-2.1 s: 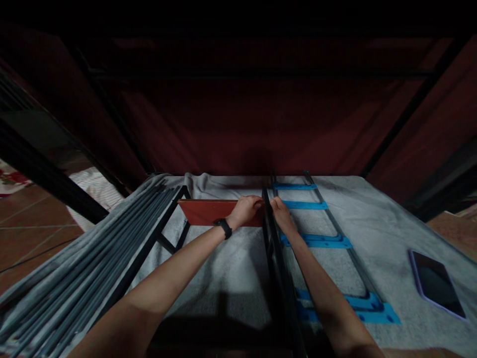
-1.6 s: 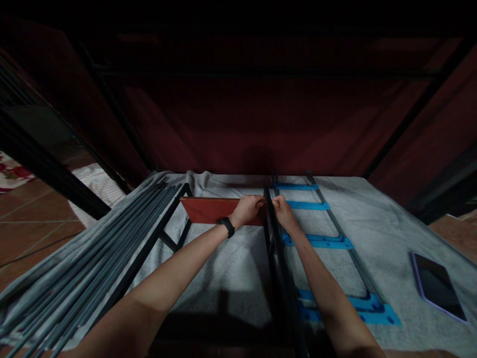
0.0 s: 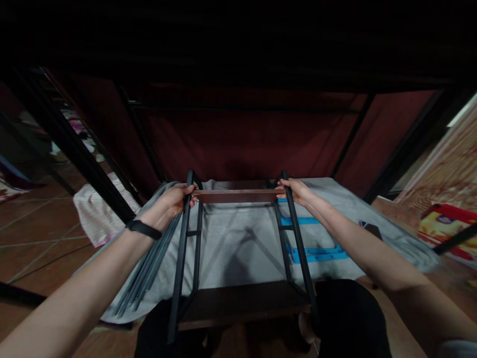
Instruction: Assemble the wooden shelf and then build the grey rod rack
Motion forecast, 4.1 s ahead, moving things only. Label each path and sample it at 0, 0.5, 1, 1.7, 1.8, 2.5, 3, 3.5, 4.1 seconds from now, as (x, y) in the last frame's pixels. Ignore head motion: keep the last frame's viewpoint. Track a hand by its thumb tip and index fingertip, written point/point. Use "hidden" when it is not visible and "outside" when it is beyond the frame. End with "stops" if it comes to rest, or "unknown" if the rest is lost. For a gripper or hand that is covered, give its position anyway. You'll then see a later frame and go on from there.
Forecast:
wooden shelf with black metal frame: (239, 196) (308, 169) hidden (465, 311) (444, 308) (414, 320) (413, 324) (406, 321) (420, 323)
left hand: (196, 188)/(197, 187) (254, 146)/(258, 131) unknown
right hand: (280, 182)/(280, 182) (463, 177)/(447, 165) unknown

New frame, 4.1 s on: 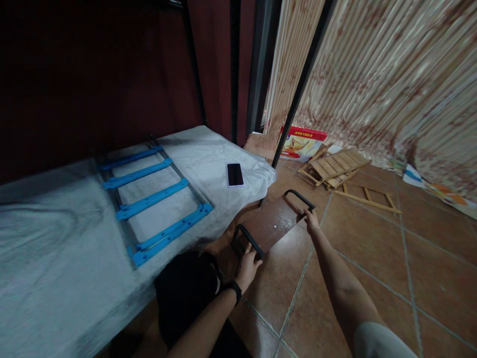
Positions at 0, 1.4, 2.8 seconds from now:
grey rack side frame with blue crossbars: (153, 198) (153, 198) (120, 206)
left hand: (259, 263)/(261, 248) (152, 264)/(181, 246) (100, 266)/(103, 255)
right hand: (303, 210)/(306, 211) (216, 263)/(183, 245) (155, 205)/(161, 199)

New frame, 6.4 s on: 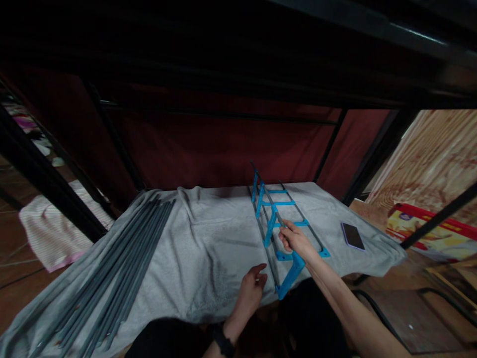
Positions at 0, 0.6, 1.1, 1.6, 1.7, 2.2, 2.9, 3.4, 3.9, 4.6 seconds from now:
grey rack side frame with blue crossbars: (271, 226) (246, 230) (247, 238) (223, 240) (216, 241) (200, 246) stops
grey rack side frame with blue crossbars: (289, 224) (289, 224) (289, 224) (289, 224) (289, 224) (289, 224) (289, 224) (288, 224) (284, 211) (279, 220)
left hand: (265, 276)/(267, 265) (240, 276)/(232, 269) (236, 285)/(235, 286) (194, 278)/(195, 277) (183, 280)/(185, 277) (165, 285)/(164, 282) (162, 287)/(159, 282) (166, 285)/(159, 282) (167, 286)/(161, 284) (167, 290)/(163, 286)
right hand: (280, 229)/(277, 224) (266, 229)/(266, 225) (273, 239)/(269, 234) (250, 253)/(250, 248) (242, 253)/(242, 249) (227, 259)/(226, 258) (298, 240)/(296, 234) (314, 238)/(314, 238) (310, 220)/(313, 224) (293, 214)/(290, 215)

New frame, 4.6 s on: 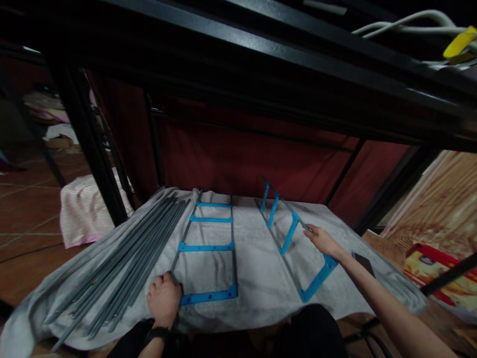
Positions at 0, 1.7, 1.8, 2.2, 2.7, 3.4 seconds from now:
grey rod: hidden hidden hidden (159, 244) (158, 250) (205, 225)
left hand: (174, 284)/(170, 279) (133, 277)/(137, 272) (130, 279)/(135, 275) (148, 275)/(147, 272) (151, 269)/(152, 263) (187, 241)/(188, 238)

